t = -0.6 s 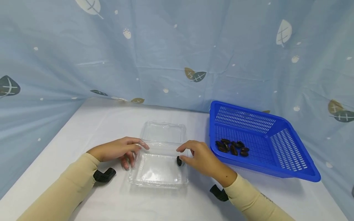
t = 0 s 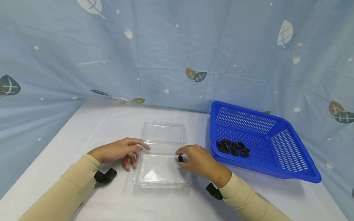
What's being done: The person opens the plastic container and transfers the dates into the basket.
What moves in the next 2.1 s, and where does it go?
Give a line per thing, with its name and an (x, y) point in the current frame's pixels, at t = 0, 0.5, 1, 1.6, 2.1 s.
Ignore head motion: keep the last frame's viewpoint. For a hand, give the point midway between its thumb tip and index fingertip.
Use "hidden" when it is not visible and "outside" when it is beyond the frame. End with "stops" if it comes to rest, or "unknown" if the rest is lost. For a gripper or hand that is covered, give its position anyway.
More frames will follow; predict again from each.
dark brown date: (181, 159) (183, 161) (183, 159) (185, 157) (187, 150)
right hand: (176, 162) (178, 164) (178, 161) (180, 160) (182, 153)

